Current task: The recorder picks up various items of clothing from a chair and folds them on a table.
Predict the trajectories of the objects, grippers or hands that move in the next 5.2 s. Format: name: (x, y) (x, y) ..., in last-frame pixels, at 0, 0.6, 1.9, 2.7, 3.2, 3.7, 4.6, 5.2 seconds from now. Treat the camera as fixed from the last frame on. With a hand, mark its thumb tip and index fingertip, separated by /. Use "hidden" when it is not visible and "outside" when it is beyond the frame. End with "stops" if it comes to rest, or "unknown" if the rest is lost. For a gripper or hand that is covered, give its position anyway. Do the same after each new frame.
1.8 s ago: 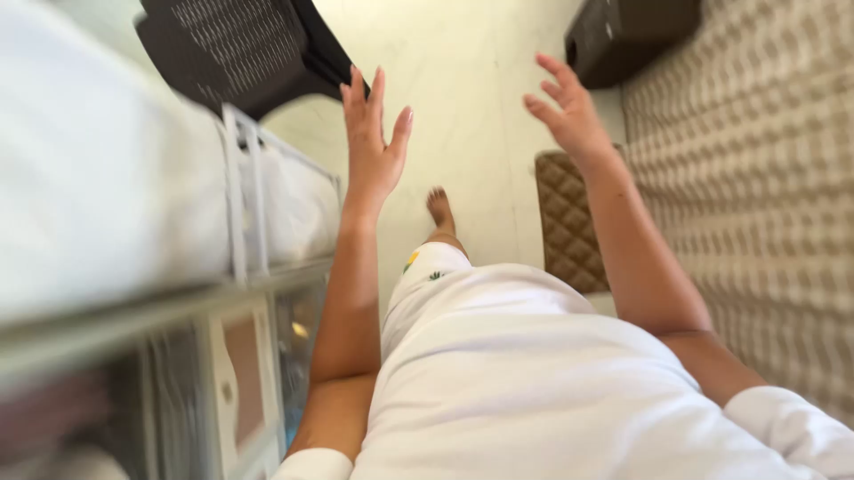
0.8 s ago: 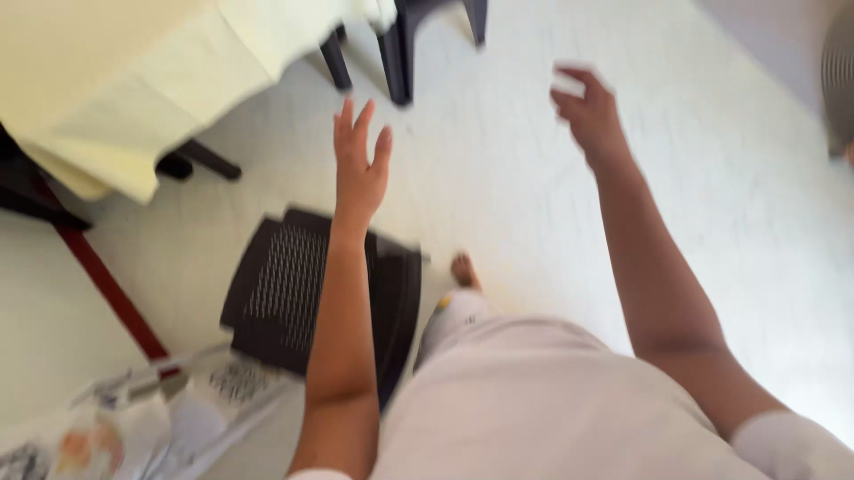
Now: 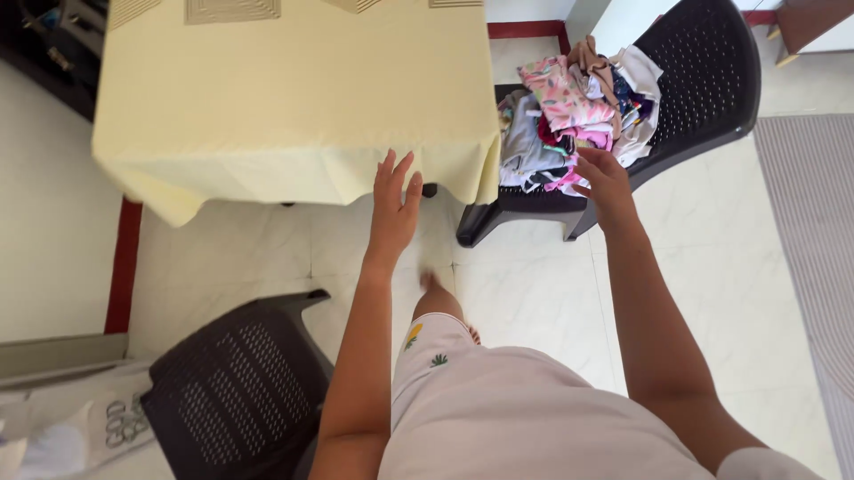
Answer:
brown shorts: (591, 69) (591, 69) (564, 85) (444, 20) (330, 92) (323, 82) (277, 15) outside
left hand: (419, 178)/(412, 154) (481, 54)/(483, 42) (545, 106)/(539, 103) (366, 20)/(374, 26) (238, 31)/(221, 26) (239, 4)/outside outside outside
right hand: (580, 161)/(580, 151) (559, 84)/(566, 82) (594, 69)/(594, 61) outside outside (281, 1)/outside outside unknown

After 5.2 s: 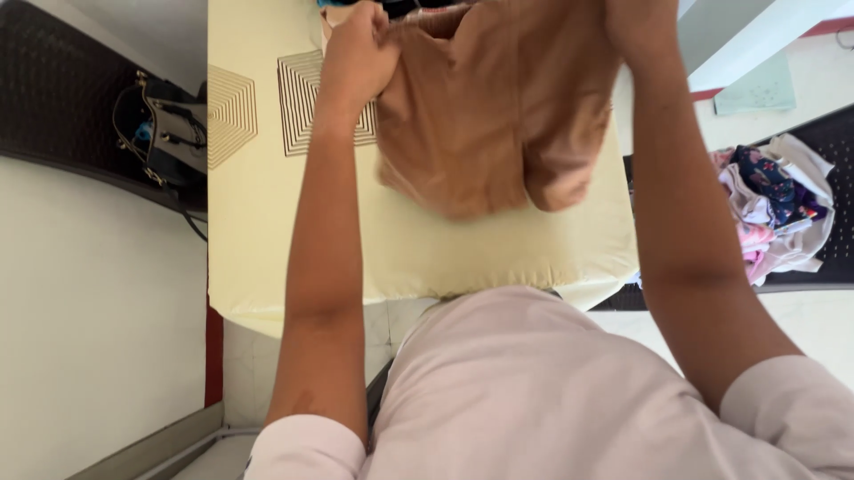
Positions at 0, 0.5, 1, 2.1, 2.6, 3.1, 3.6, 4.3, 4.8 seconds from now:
brown shorts: (494, 107) (476, 130) (473, 224) (462, 72) (436, 200) (467, 186) (456, 25) outside outside
left hand: (391, 45)/(381, 24) (378, 127)/(403, 119) (473, 176)/(471, 183) (421, 79)/(414, 49) (428, 231)/(449, 221) (409, 194)/(440, 203) (424, 39)/(415, 35) outside (554, 55)/(565, 32)

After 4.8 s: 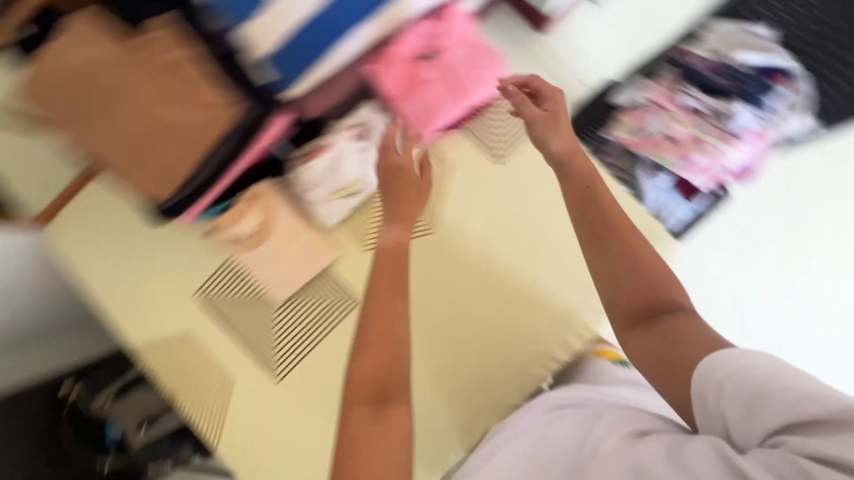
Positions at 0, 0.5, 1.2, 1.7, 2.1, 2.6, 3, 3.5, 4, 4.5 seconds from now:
pink leaf-print garment: (681, 136) (681, 136) (716, 147) (576, 243) (367, 368) (368, 398) (396, 383) (297, 439) (187, 372) (165, 362)
left hand: (425, 152)/(417, 130) (634, 214)/(641, 200) (660, 190)/(655, 190) (537, 259)/(550, 260) (388, 366)/(370, 348) (343, 357)/(331, 346) (347, 355)/(345, 357) (282, 440)/(283, 428) (206, 392)/(174, 403) (367, 328)/(358, 317)
right hand: (509, 89)/(503, 86) (647, 215)/(687, 164) (718, 184)/(707, 154) (606, 261)/(611, 223) (400, 318)/(395, 288) (369, 333)/(373, 330) (413, 309)/(428, 301) (317, 414)/(309, 383) (228, 366)/(223, 354) (417, 264)/(416, 260)

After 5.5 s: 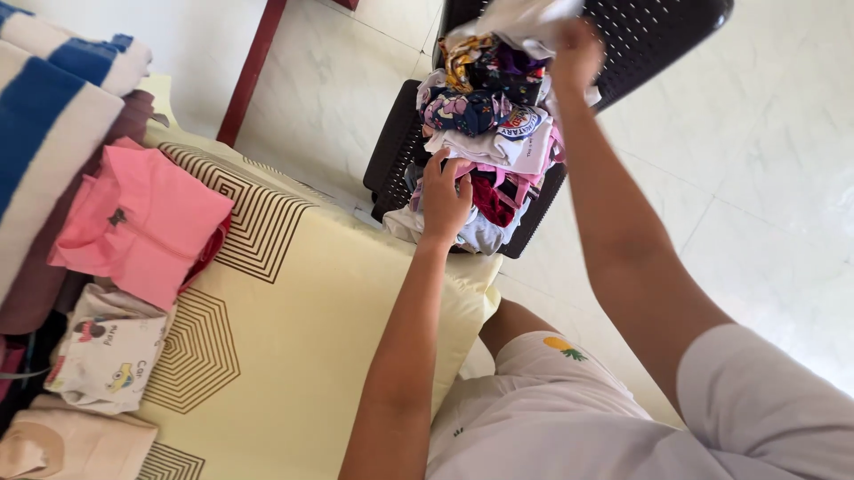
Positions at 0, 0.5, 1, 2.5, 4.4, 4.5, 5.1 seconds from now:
white collared shirt: (527, 19) (589, 96) (276, 338) outside (196, 364) (235, 344) (237, 380)
left hand: (467, 178)/(465, 165) (497, 163)/(482, 133) (140, 339)/(157, 296) outside/(171, 475) outside outside outside
right hand: (565, 31)/(562, 31) outside/(679, 21) (205, 293)/(211, 261) outside (289, 262)/(279, 249) (332, 243)/(330, 232) (349, 231)/(350, 225)

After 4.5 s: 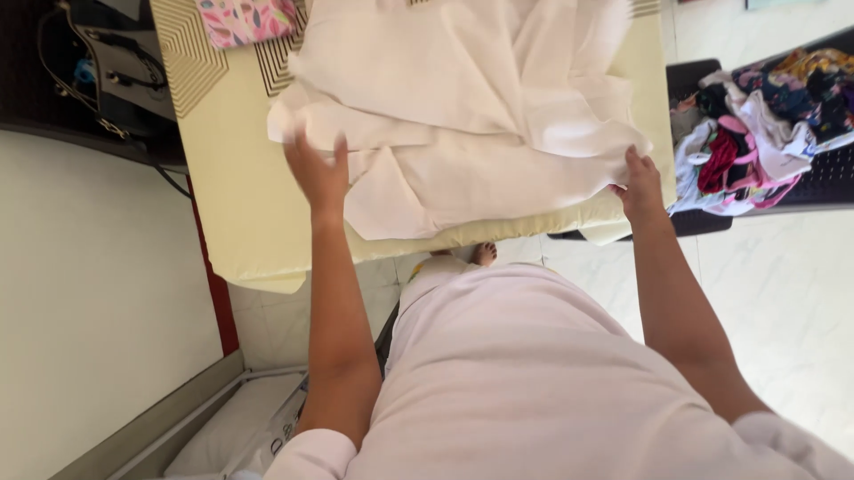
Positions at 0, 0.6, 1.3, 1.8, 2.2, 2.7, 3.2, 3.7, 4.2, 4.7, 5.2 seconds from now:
white collared shirt: (460, 113) (444, 133) (427, 153) (436, 128) (430, 144) (442, 45) (450, 144) (462, 155) (469, 153) (471, 192) (519, 183)
left hand: (343, 137)/(300, 121) (346, 248)/(343, 244) (296, 210)/(307, 207) (289, 168)/(294, 164) (315, 213)/(315, 216) outside (317, 204)/(317, 211) (318, 132)/(302, 127) (327, 87)/(327, 87) (373, 210)/(366, 203) (410, 189)/(411, 186)
right hand: (631, 149)/(630, 142) (632, 158)/(634, 156) (598, 173)/(595, 180) (604, 130)/(600, 119) (580, 176)/(581, 172) outside (597, 154)/(600, 161) (607, 109)/(627, 106) (630, 98)/(637, 89) (602, 172)/(641, 160) (642, 147)/(641, 127)

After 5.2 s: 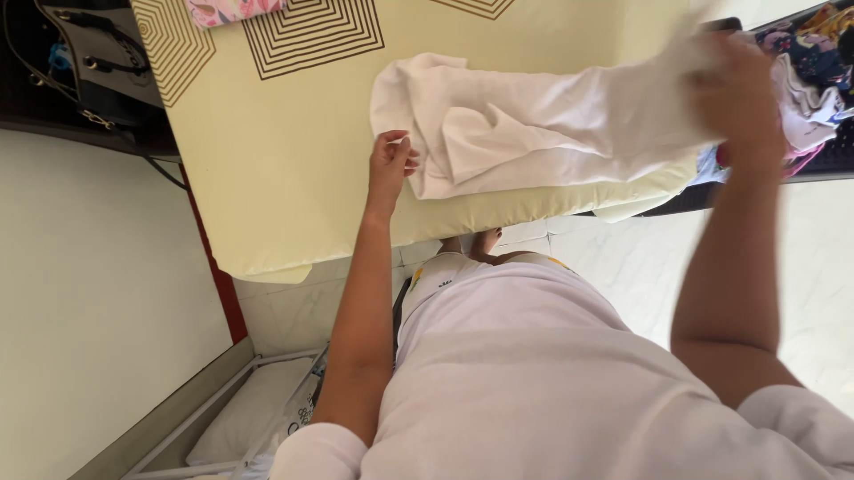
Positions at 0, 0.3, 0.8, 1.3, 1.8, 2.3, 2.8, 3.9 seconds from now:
white collared shirt: (534, 131) (489, 133) (509, 139) (485, 149) (462, 157) (516, 94) (516, 105) outside
left hand: (409, 140)/(411, 136) (438, 135)/(439, 124) (530, 171)/(528, 124) (459, 146)/(454, 125) (466, 167)/(453, 161) (426, 88)/(467, 84) (496, 79)/(472, 77) (803, 94)/(805, 87)
right hand: (686, 82)/(688, 57) (495, 140)/(498, 113) (577, 136)/(590, 126) (500, 154)/(497, 130) (484, 168)/(505, 143) (529, 147)/(496, 128) (546, 106)/(562, 93) (843, 133)/outside

